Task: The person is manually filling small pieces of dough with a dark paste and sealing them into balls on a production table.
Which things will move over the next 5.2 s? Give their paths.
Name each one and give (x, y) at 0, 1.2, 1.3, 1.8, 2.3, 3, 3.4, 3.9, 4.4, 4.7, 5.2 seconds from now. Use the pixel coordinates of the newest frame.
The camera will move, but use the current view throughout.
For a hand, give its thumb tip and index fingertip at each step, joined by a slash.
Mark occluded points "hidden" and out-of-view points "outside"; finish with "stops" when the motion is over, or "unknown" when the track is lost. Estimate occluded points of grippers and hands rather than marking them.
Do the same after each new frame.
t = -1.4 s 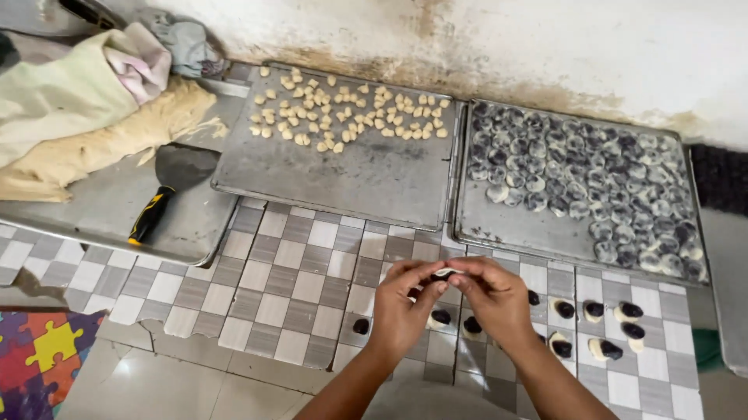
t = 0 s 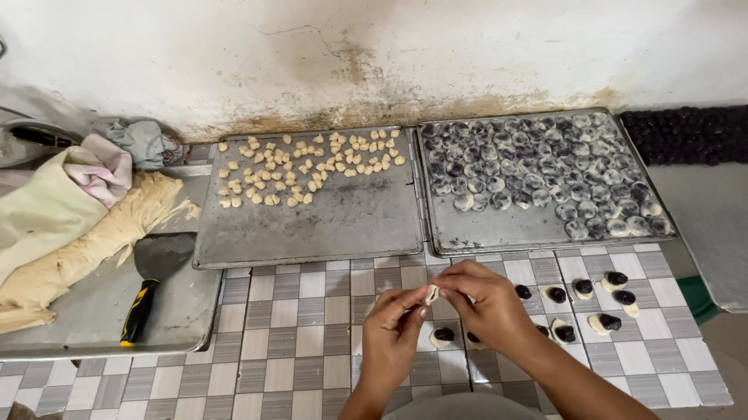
small dough piece with dark filling: (431, 294) (415, 297) (419, 305) (415, 302) (421, 298) (417, 298) (416, 297) (416, 297) (421, 299) (418, 303) (503, 208)
left hand: (422, 307)/(427, 286) (411, 302)/(411, 289) (409, 303)/(415, 294) (342, 299)/(342, 289) (342, 301)/(341, 289) (343, 303)/(341, 290) (345, 301)/(341, 289) (343, 300)/(342, 288) (348, 299)/(344, 288) (347, 300)/(343, 288) (387, 319)/(382, 301)
right hand: (441, 292)/(431, 280) (427, 305)/(415, 285) (422, 325)/(414, 275) (416, 304)/(434, 301) (423, 303)/(427, 293) (424, 320)/(413, 291) (395, 280)/(392, 246) (418, 289)/(411, 262) (425, 303)/(428, 294) (421, 309)/(423, 301) (489, 188)/(489, 190)

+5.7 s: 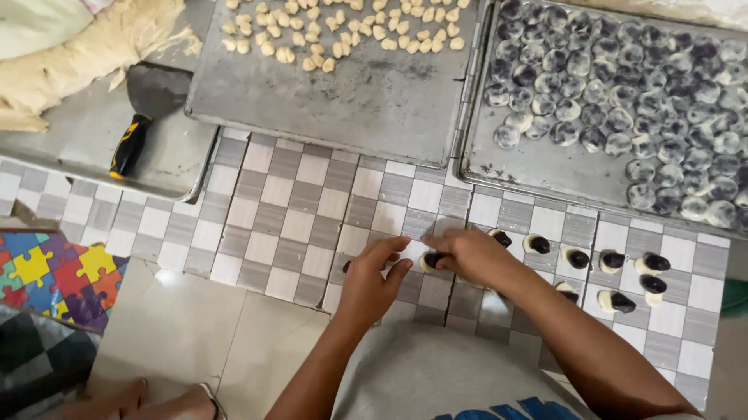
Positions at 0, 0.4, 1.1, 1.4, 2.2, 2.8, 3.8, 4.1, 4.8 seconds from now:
small dough piece with dark filling: (431, 260) (431, 269) (400, 249) (373, 249) (394, 242) (388, 238) (393, 245) (417, 231) (410, 239)
left hand: (407, 263)/(409, 240) (405, 277)/(405, 252) (380, 259)/(399, 235) (379, 262)/(386, 230) (389, 253)/(390, 233) (377, 234)/(398, 219) (384, 242)/(392, 229) (357, 218)/(357, 198) (320, 214)/(320, 194)
right hand: (440, 266)/(426, 246) (436, 277)/(435, 270) (403, 259)/(410, 234) (387, 270)/(385, 238) (397, 256)/(403, 224) (403, 248)/(384, 237) (397, 263)/(400, 212) (417, 238)/(421, 226) (409, 255)/(415, 220)

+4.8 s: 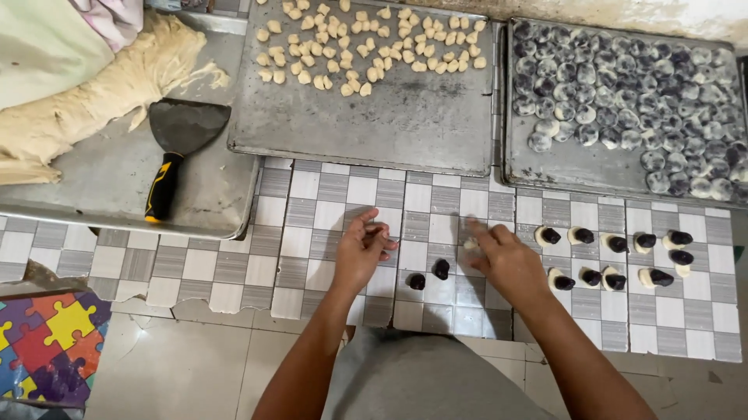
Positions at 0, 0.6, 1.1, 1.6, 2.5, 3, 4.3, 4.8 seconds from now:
small dough piece with dark filling: (472, 247) (474, 241) (474, 241) (470, 241) outside (581, 147) stops
small dough piece with dark filling: (548, 236) (548, 236) (548, 236) (548, 236) (548, 236) (548, 236) (612, 252) (607, 256)
left hand: (384, 234)/(377, 214) (385, 235)/(378, 214) (383, 235)/(376, 213) (383, 237)/(377, 215) (392, 245)/(385, 228) (522, 277)/(508, 251) (568, 265)/(564, 238) (587, 258)/(586, 243)
right hand: (472, 263)/(475, 229) (477, 226)/(487, 194) (475, 230)/(470, 191) (469, 245)/(469, 220) outside (556, 236)/(546, 220) (599, 254)/(598, 232) (618, 259)/(610, 237)

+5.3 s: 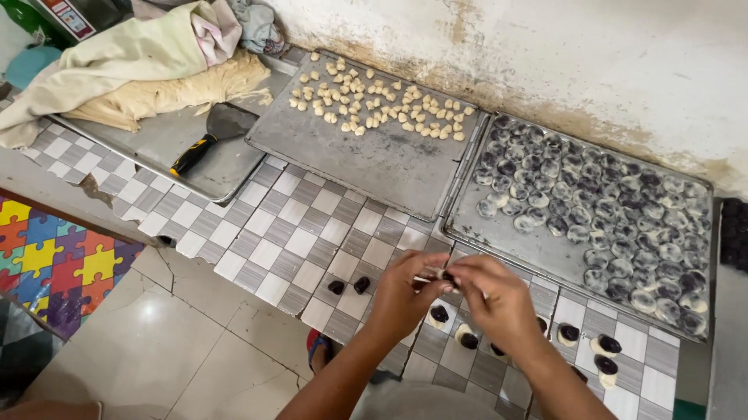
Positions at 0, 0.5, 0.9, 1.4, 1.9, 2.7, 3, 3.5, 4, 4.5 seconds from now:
small dough piece with dark filling: (448, 276) (454, 276) (451, 272) (423, 263) (419, 259) (412, 254) (411, 253) (407, 252) (410, 255) (414, 258)
left hand: (446, 285)/(448, 257) (445, 284)/(454, 270) (444, 284)/(452, 266) (397, 295)/(387, 250) (313, 262)/(306, 228) (316, 230)/(317, 209) (323, 225)/(323, 206) stops
right hand: (461, 280)/(447, 270) (462, 276)/(455, 266) (454, 282)/(451, 265) (424, 265)/(418, 261) (415, 272)/(405, 255) (415, 264)/(418, 251) (411, 260)/(416, 251) (408, 262)/(413, 258) (385, 221)/(403, 196) (412, 266)/(417, 248)

